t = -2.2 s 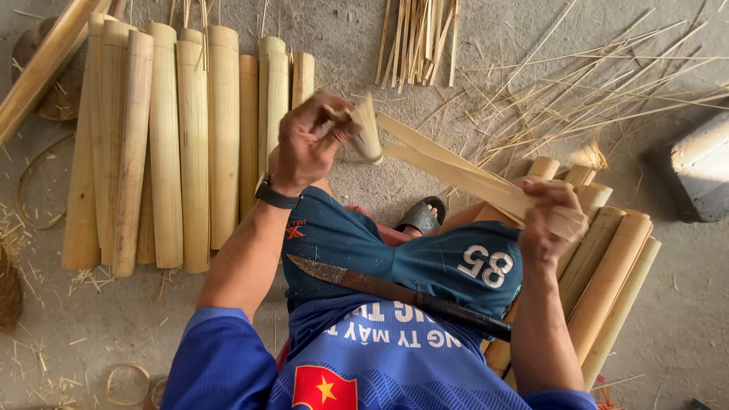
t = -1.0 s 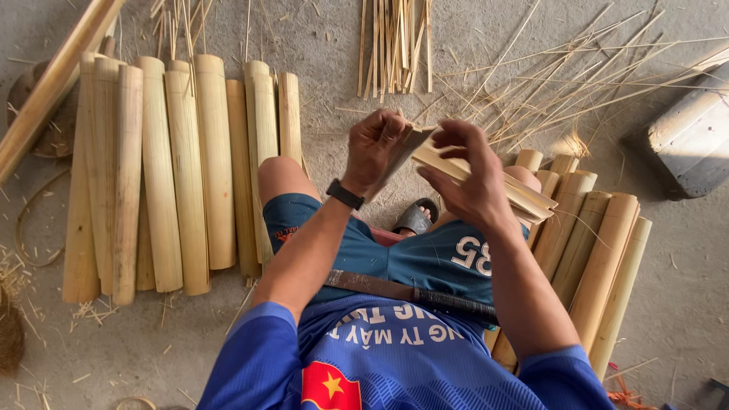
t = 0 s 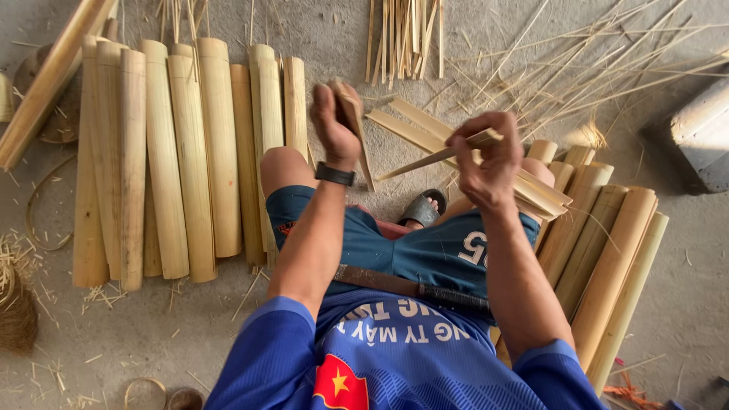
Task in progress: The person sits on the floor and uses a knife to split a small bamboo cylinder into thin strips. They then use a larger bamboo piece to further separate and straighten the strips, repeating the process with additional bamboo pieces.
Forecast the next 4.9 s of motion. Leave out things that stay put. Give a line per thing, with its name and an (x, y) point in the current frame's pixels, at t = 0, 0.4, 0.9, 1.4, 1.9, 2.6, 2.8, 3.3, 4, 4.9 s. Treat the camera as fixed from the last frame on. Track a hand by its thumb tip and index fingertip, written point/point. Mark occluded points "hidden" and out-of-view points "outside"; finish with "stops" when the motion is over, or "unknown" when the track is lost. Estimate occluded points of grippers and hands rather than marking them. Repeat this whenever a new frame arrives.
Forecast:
bamboo piece split into strips: (360, 134) (406, 106) (405, 115) (427, 137) (420, 127) (394, 144) (399, 134) (402, 136) (400, 113) (551, 32)
left hand: (324, 93)/(344, 106) (375, 72)/(390, 93) (362, 74)/(379, 88) (229, 68)/(261, 73) (403, 133)/(416, 120) (397, 143)/(411, 130) (408, 158)/(414, 133) (412, 148)/(415, 146) (372, 66)/(378, 89) (498, 111)/(511, 88)
right hand: (459, 133)/(471, 119) (411, 114)/(412, 106) (413, 110)/(419, 101) (466, 105)/(470, 96) (408, 122)/(422, 114) (399, 135)/(411, 122) (394, 134)/(422, 115) (410, 121)/(421, 104) (406, 117)/(407, 116) outside

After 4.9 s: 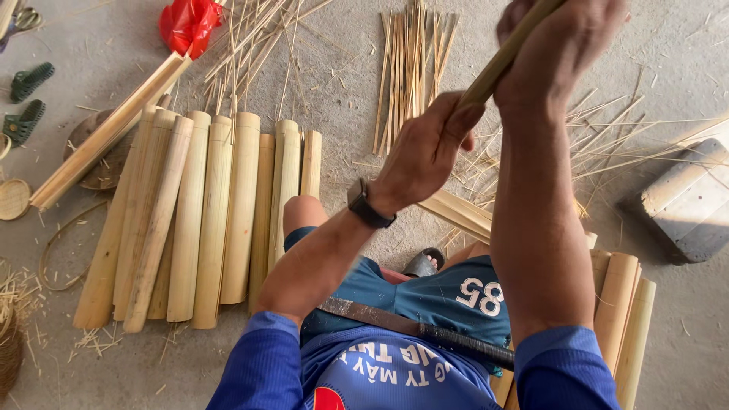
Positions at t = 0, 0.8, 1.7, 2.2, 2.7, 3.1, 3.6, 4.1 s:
bamboo piece split into strips: (496, 68) (393, 169) (500, 165) (432, 176) (405, 84) hidden hidden hidden
wide bamboo slats: (458, 213) (458, 213) (458, 213) (458, 213) (458, 213) (463, 208) (467, 194) (429, 166)
left hand: (468, 112)/(478, 107) (387, 154)/(390, 163) (276, 172)/(293, 178) (410, 226)/(408, 238) (405, 130)/(403, 156) (453, 221)/(482, 197) (463, 204)/(476, 192) (422, 190)/(436, 174)
right hand: outside (426, 85)/(410, 113) (478, 182)/(467, 188) (431, 167)/(422, 166) (435, 161)/(429, 155) (517, 213)/(540, 205) (478, 212)/(496, 192) (414, 178)/(427, 148)

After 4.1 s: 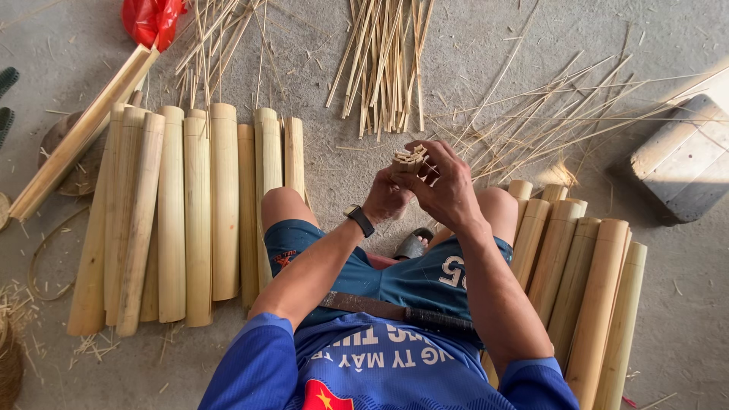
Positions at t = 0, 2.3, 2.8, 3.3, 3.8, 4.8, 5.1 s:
wide bamboo slats: (408, 165) (337, 212) (345, 222) (346, 219) (308, 256) (524, 265) (397, 211)
left hand: (412, 187)/(424, 170) outside/(393, 5) (392, 16)/(402, 32) (190, 26)/(214, 46) outside (79, 7)/(119, 22) (291, 207)/(308, 209)
right hand: (398, 178)/(409, 146) (493, 144)/(500, 123) outside/(430, 10) (530, 21)/(504, 40) outside (521, 95)/(493, 108) (388, 201)/(374, 209)

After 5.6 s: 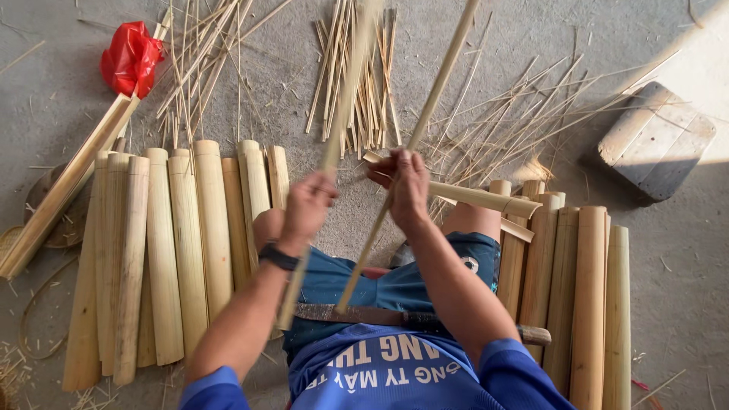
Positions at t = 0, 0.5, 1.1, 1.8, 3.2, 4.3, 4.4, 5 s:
wide bamboo slats: (408, 154) (360, 119) hidden hidden hidden hidden hidden hidden
curved greenish bamboo slat: (467, 196) (467, 196) (449, 171) (366, 152) (396, 184) (414, 178) (430, 135) (368, 185)
left hand: (333, 183)/(339, 175) (356, 120)/(345, 121) (457, 208)/(460, 170) (389, 155)/(387, 147) (399, 192)/(397, 179) (388, 189)/(385, 173) (390, 175)/(392, 168) (360, 160)/(367, 171)
right hand: (408, 151)/(394, 155) (471, 165)/(478, 154) (484, 170)/(492, 149) (396, 135)/(401, 135) (408, 166)/(408, 158) (403, 152)/(404, 154) (420, 80)/(415, 69) (388, 88)/(379, 107)

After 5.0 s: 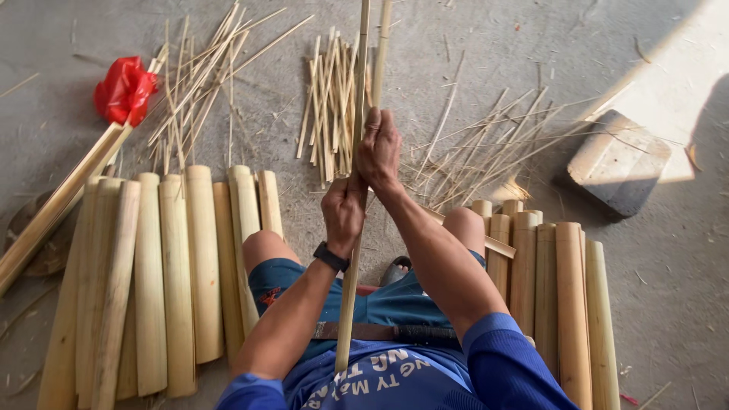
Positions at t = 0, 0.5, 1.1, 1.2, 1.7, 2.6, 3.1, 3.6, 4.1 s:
curved greenish bamboo slat: (361, 188) (389, 224) (382, 177) (375, 175) (348, 97) hidden hidden hidden hidden
narrow pale bamboo slat: (439, 219) (439, 219) (439, 219) (439, 219) (439, 219) (428, 202) (393, 151) (360, 174) (363, 203)
left hand: (353, 175)/(361, 186) (288, 217)/(304, 224) (351, 214)/(356, 208) (360, 212)/(364, 206) (357, 146)/(334, 138) (377, 207)/(372, 197) (391, 176)/(395, 163) (350, 167)/(350, 167) (310, 169)/(304, 169)
right hand: (376, 110)/(369, 127) (401, 175)/(394, 180) (380, 185)/(365, 183) (372, 182)/(359, 183) (489, 192)/(497, 196) (497, 234)/(493, 228) (399, 169)/(398, 155) (380, 150)/(383, 150) (443, 134)/(448, 132)

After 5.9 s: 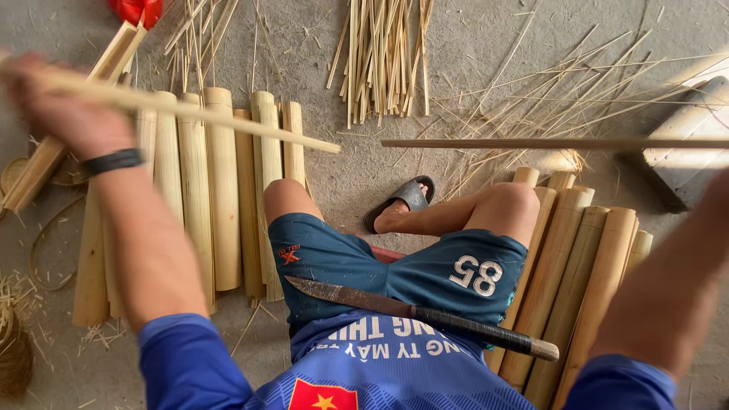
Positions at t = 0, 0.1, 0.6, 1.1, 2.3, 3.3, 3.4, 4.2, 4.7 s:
narrow pale bamboo slat: (364, 143) (365, 148) (414, 143) (413, 117) (534, 66) (406, 188) (403, 186) (415, 60) (382, 17)
long knife with black handle: (416, 312) (416, 312) (416, 312) (416, 312) (416, 312) (416, 312) (416, 312) (416, 312) (353, 277)
pale bamboo half-cylinder: (269, 171) (269, 171) (269, 171) (269, 171) (269, 171) (269, 171) (269, 171) (269, 171) (276, 187)
left hand: (25, 67)/(40, 57) (104, 48)/(121, 35) (414, 146)/(425, 132) (401, 107)/(410, 124) (497, 130)/(503, 114) (365, 216)/(383, 217) (317, 189)/(338, 187) (274, 167)/(263, 164) (284, 205)/(278, 213)

